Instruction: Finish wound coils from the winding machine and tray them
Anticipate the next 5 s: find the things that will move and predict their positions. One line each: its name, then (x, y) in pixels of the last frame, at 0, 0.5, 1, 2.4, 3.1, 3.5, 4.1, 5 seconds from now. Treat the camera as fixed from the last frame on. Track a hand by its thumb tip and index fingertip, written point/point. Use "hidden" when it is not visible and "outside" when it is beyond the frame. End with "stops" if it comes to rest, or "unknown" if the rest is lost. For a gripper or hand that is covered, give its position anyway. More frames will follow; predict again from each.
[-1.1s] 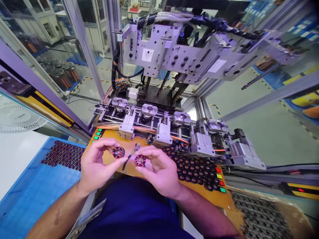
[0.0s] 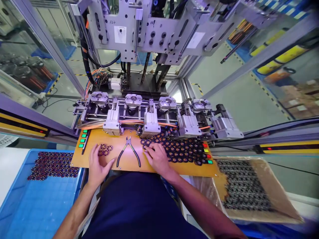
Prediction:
black unwound stator core: hidden (122, 162) (107, 159) hidden (97, 95) stops
black unwound stator core: hidden hidden hidden hidden hidden (177, 156) (157, 157) (132, 96)
left hand: (113, 159)/(101, 145) (126, 166)/(131, 153) (118, 161)/(119, 151) (110, 155)/(112, 148) (102, 125)/(95, 111) (107, 107)/(101, 93) (129, 157)/(132, 141) (140, 152)/(144, 144)
right hand: (146, 151)/(144, 149) (131, 165)/(128, 164) (118, 162)/(116, 163) unknown

